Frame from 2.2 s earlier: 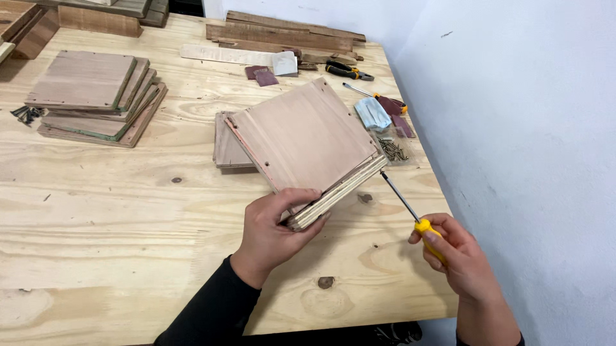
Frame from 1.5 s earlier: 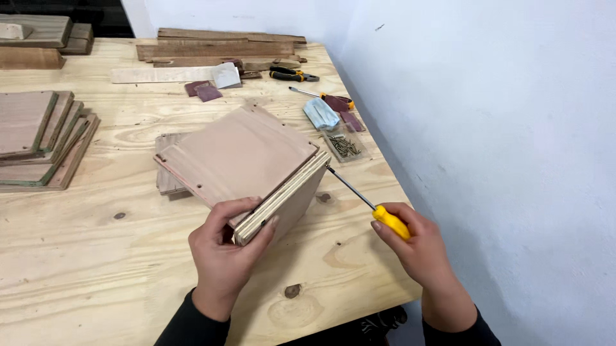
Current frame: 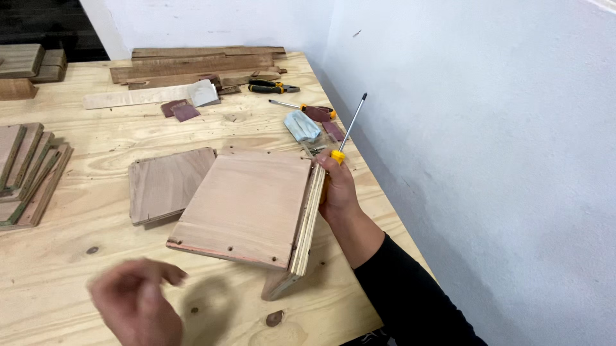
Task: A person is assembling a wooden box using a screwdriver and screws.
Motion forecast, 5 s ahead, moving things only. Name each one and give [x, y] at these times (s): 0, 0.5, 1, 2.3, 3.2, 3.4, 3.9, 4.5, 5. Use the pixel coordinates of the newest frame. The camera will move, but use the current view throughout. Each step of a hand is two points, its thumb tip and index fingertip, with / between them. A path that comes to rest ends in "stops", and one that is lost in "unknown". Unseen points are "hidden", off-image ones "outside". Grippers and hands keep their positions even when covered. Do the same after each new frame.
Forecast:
yellow-handled screwdriver: [340, 154] [317, 147] [310, 146] [375, 189] [368, 185] [367, 184] [366, 178] [369, 170] [362, 177]
L-shaped plywood box assembly: [254, 211] [238, 212] [226, 212] [221, 211] [222, 212] [222, 212] [221, 211] [225, 212] [220, 208]
left hand: [173, 270]/[167, 253] [194, 192]/[209, 176] [185, 193]/[197, 170] [184, 191]/[198, 180] [183, 193]/[199, 178] [185, 194]/[199, 179] [184, 195]/[199, 179] [188, 195]/[205, 180] [183, 192]/[196, 177]
right hand: [319, 158]/[322, 164] [294, 150]/[300, 152] [299, 143]/[294, 160] [379, 199]/[377, 187] [371, 186]/[374, 178] [371, 185]/[374, 177] [371, 176]/[372, 174] [371, 171]/[376, 166] [367, 191]/[368, 171]

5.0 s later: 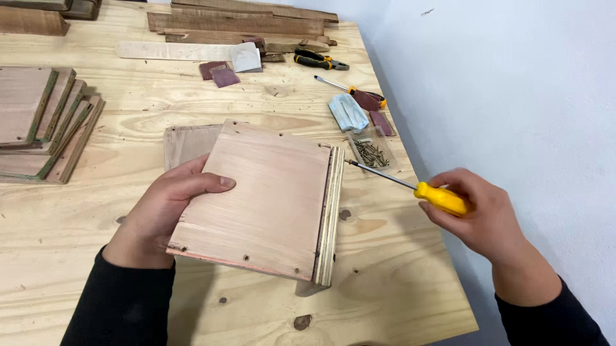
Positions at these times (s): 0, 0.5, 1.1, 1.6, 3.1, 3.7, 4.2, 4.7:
left hand: [230, 182]/[243, 165] [234, 187]/[250, 167] [246, 170]/[254, 146] [256, 165]/[264, 153] [261, 166]/[267, 148] stops
right hand: [423, 206]/[430, 186] [432, 183]/[424, 187] [422, 197]/[426, 180] [424, 187]/[431, 173] [422, 187]/[406, 204] [424, 193]/[411, 202] [421, 190]/[415, 186] [425, 180]/[425, 172]

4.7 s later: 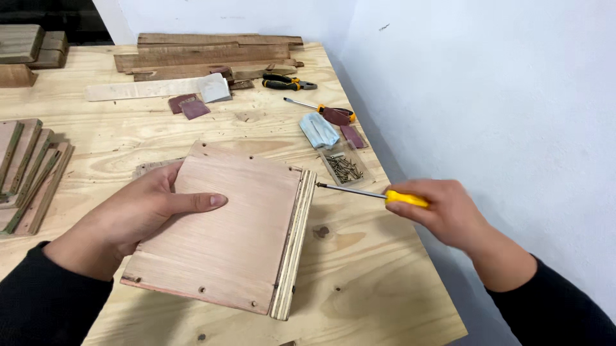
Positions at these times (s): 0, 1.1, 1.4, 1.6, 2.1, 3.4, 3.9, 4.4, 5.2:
yellow-handled screwdriver: [389, 196] [395, 200] [394, 202] [408, 190] [398, 196] [405, 205] [405, 216] [412, 205] [416, 276]
L-shaped plywood box assembly: [229, 231] [244, 235] [239, 228] [245, 229] [245, 230] [246, 243] [244, 246] [246, 245] [248, 224]
small metal screw: [319, 185] [326, 184] [326, 179] [331, 180] [328, 180] [333, 188] [337, 192] [333, 189] hidden
left hand: [221, 200]/[231, 181] [233, 206]/[243, 184] [227, 199]/[237, 176] [232, 201]/[240, 177] [233, 201]/[242, 178] [231, 215]/[242, 183] [232, 216]/[244, 178] [230, 216]/[241, 181] [232, 202]/[237, 180]
right hand: [391, 194]/[391, 185] [394, 204]/[405, 202] [394, 217]/[397, 216] [400, 195]/[410, 177] [402, 210]/[396, 204] [408, 216]/[403, 209] [409, 215]/[403, 241] [413, 215]/[417, 198] [421, 281]/[424, 271]

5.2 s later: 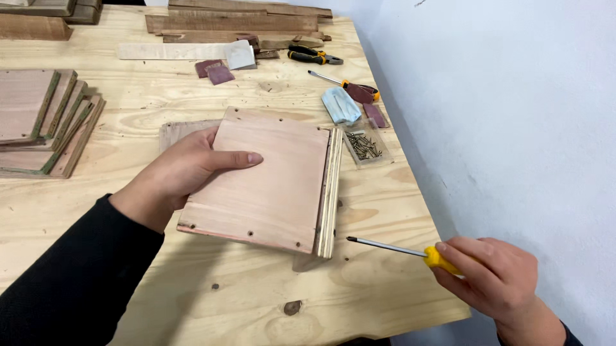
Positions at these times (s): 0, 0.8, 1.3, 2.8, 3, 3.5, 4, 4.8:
yellow-handled screwdriver: [429, 256] [423, 245] [423, 243] [410, 240] [409, 232] [369, 236] [376, 244] [376, 244]
L-shaped plywood box assembly: [269, 185] [272, 181] [271, 180] [272, 180] [272, 177] [271, 179] [258, 180] [256, 181]
left hand: [257, 160]/[262, 142] [255, 148]/[261, 138] [252, 147]/[261, 134] [252, 149]/[260, 136] [251, 149]/[259, 133] [245, 149]/[252, 128] [226, 148]/[236, 127] [218, 150]/[232, 130]
right hand: [435, 259]/[440, 249] [434, 244]/[437, 240] [433, 241]/[433, 235] [420, 243]/[417, 236] [414, 241]/[411, 249] [365, 241]/[367, 227] [379, 161]/[379, 152] [370, 152]/[367, 148]

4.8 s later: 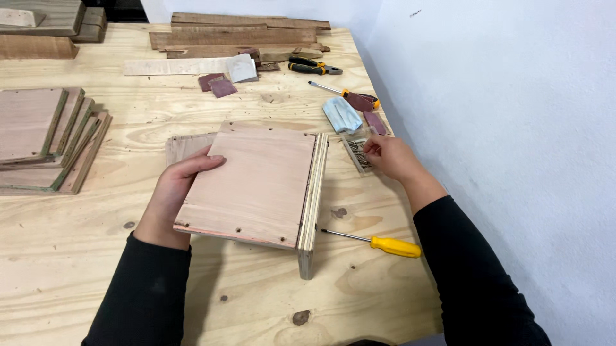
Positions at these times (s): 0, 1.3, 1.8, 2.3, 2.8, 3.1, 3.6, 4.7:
L-shaped plywood box assembly: [258, 189] [237, 261] [221, 270] stops
plain square plywood panel: [188, 148] [188, 148] [188, 148] [205, 162] [224, 136] [260, 112] [243, 123] [215, 144]
square plywood panel with drilled holes: hidden hidden hidden hidden [158, 155] [158, 155] [154, 152] [250, 167]
left hand: [222, 160]/[234, 140] [195, 255]/[220, 249] [191, 264]/[192, 221] [142, 172]/[156, 172] [158, 122]/[179, 142] [145, 116]/[173, 128] [164, 137]/[179, 142] [226, 170]/[238, 158]
right hand: [369, 158]/[366, 153] [261, 284]/[272, 284] [312, 244]/[311, 225] [257, 183]/[262, 156] [261, 135]/[271, 115] [288, 115]/[297, 103] [270, 121]/[278, 108] [306, 176]/[305, 157]

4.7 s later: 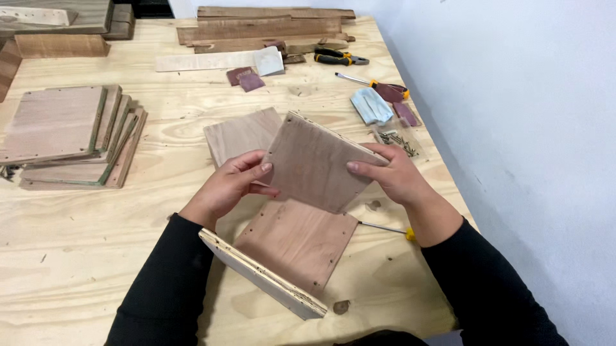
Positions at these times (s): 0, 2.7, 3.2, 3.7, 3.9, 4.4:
L-shaped plywood box assembly: [282, 256] [282, 256] [302, 264] [323, 272] [343, 302] [344, 300]
square plywood panel with drilled holes: [320, 163] [381, 257] [416, 243] [446, 200] [434, 214] [417, 236]
right hand: [347, 170]/[345, 151] [382, 237]/[363, 225] [423, 227]/[387, 215] [476, 202]/[438, 175] [466, 205]/[423, 179] [450, 215]/[405, 189]

